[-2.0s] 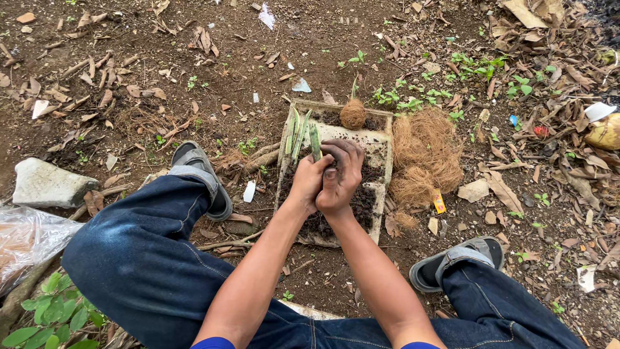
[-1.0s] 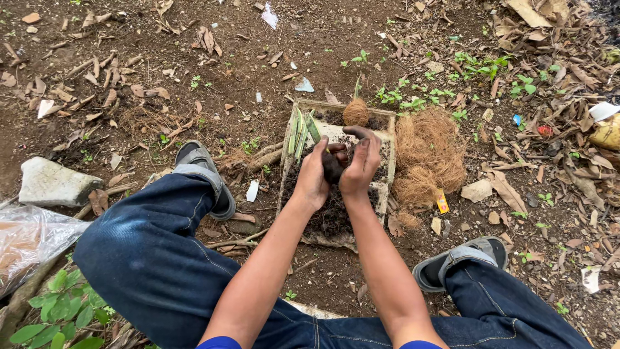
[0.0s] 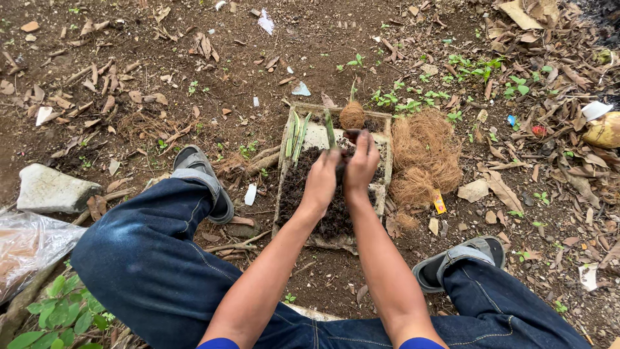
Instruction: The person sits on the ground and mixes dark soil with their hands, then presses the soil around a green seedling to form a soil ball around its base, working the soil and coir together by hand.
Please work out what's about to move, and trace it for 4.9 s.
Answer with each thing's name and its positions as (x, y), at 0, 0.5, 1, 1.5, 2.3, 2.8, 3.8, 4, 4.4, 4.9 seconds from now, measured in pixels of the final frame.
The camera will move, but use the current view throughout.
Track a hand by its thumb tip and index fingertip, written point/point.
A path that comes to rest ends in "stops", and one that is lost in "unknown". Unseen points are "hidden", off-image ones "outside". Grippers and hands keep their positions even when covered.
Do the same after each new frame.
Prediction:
green seedling with soil ball: (334, 149) (329, 161) (325, 159) (332, 149) (335, 158) (324, 160) (331, 166) (326, 166) (333, 168) hidden
left hand: (335, 147)/(345, 152) (331, 145)/(342, 152) (338, 160)/(343, 155) (333, 151)/(345, 152) (339, 156)/(344, 160) (330, 151)/(331, 157) (326, 151)/(334, 151) (328, 162)/(336, 163) (327, 154)/(338, 155) (318, 156)/(340, 154)
right hand: (365, 135)/(349, 137) (362, 140)/(342, 138) (354, 154)/(342, 145) (358, 146)/(338, 140) (375, 134)/(351, 137) (357, 150)/(333, 142) (369, 144)/(341, 135) (351, 157)/(336, 145) (373, 139)/(346, 137) (304, 166)/(298, 155)

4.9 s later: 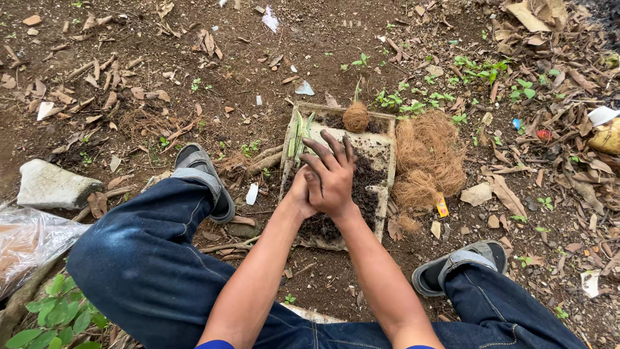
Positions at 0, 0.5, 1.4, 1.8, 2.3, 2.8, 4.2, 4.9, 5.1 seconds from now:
green seedling with soil ball: hidden hidden (321, 162) (342, 156) (327, 157) (328, 156) (319, 160) (312, 164) (312, 163)
left hand: (320, 156)/(343, 155) (322, 157)/(345, 154) (332, 161)/(317, 132) (340, 153)/(330, 148) (329, 148)/(338, 143) (335, 156)/(348, 152) (317, 140)/(331, 145) (314, 140)/(316, 157) (312, 139)/(315, 155)
right hand: (306, 168)/(301, 156) (318, 158)/(306, 148) (350, 142)/(332, 132) (370, 139)/(356, 126) (347, 141)/(334, 128) (347, 150)/(337, 138) (362, 134)/(358, 113) (323, 199)/(333, 183) (326, 196)/(335, 179)

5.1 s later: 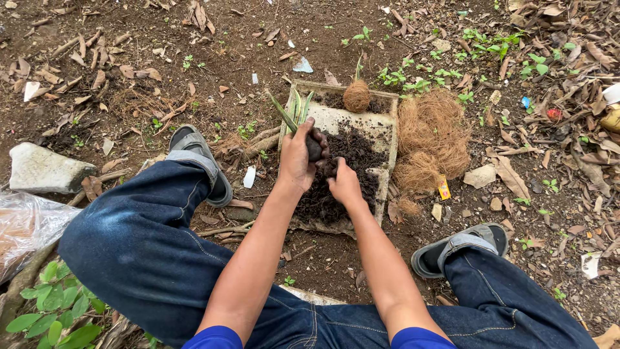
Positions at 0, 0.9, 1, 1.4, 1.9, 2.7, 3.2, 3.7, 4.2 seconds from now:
green seedling with soil ball: (310, 145) (326, 154) stops
clump of dark soil: (330, 170) (344, 171) (346, 171) (348, 166) (348, 167) (343, 165) (346, 167) (342, 167) (341, 169)
left hand: (310, 120)/(314, 136) (329, 135)/(335, 147) stops
right hand: (325, 178)/(335, 161) (353, 145)/(337, 158) (356, 142)/(344, 156) (357, 140)/(343, 143) (367, 137)/(348, 152) (346, 140)/(335, 147) (359, 139)/(344, 148) (342, 147)/(342, 142) (340, 154)/(345, 142)

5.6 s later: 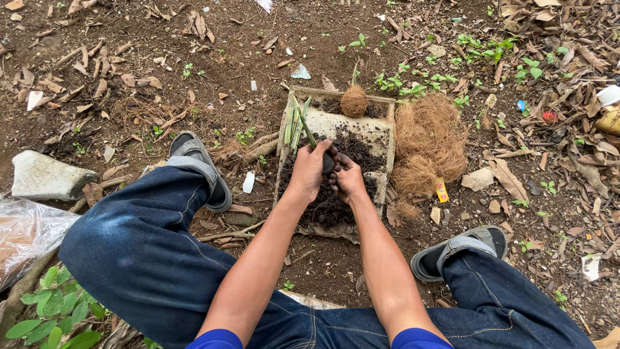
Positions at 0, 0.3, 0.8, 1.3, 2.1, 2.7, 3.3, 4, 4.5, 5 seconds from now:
clump of dark soil: (338, 170) (338, 170) (339, 170) (336, 170) (337, 170) hidden hidden (339, 165) (340, 153) (341, 141)
left hand: (329, 140)/(332, 151) (328, 141)/(333, 150) (326, 140)/(330, 149) (326, 140)/(331, 150) (326, 139)/(330, 149) (326, 139)/(331, 150) (328, 139)/(332, 148) (327, 141)/(332, 150) (327, 140)/(332, 150) (310, 136)/(321, 136)
right hand: (329, 162)/(328, 148) (329, 154)/(325, 157) (341, 138)/(326, 145) (333, 147)/(331, 152) (335, 143)/(327, 150) (333, 153)/(330, 155) (338, 144)/(327, 155) (345, 141)/(337, 144) (344, 143)/(333, 157) (338, 137)/(337, 128)

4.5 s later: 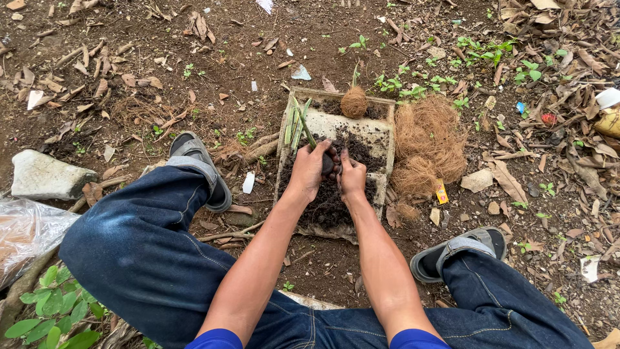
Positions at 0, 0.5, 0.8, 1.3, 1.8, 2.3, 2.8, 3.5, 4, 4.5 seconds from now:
green seedling with soil ball: (324, 160) (318, 150) (317, 150) (317, 144) (302, 121) (310, 143) (311, 147) (320, 151) (316, 139) (317, 153)
clump of dark soil: (340, 154) (341, 142) (341, 141) (348, 128) hidden hidden hidden hidden hidden hidden
left hand: (327, 141)/(332, 151) (311, 137)/(321, 137) (313, 139)/(320, 138) (317, 136)/(316, 133) (286, 125)/(311, 124) (298, 128)/(316, 141) (298, 132)/(316, 144) (304, 143)/(307, 116) (332, 139)/(325, 121) (321, 136)/(332, 143)
right hand: (344, 143)/(333, 158) (338, 137)/(337, 129) (338, 134)/(335, 130) (346, 123)/(344, 116) (302, 149)/(299, 135) (322, 139)/(322, 119) (326, 137)/(316, 132) (335, 133)/(318, 156) (333, 127)/(316, 136) (329, 143)/(321, 125)

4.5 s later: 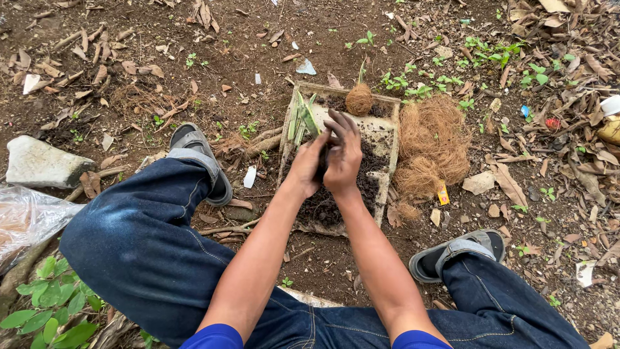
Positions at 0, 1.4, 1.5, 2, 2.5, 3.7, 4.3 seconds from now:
left hand: (325, 133)/(335, 140) (331, 151)/(333, 159) (331, 150)/(333, 158) (319, 125)/(337, 136) (337, 145)/(338, 144) (325, 129)/(326, 145) (328, 140)/(331, 149)
right hand: (335, 141)/(326, 122) (331, 156)/(331, 138) (333, 155)/(331, 138) (358, 134)/(351, 116) (347, 144)/(344, 130) (362, 137)/(349, 120) (346, 139)/(339, 126)

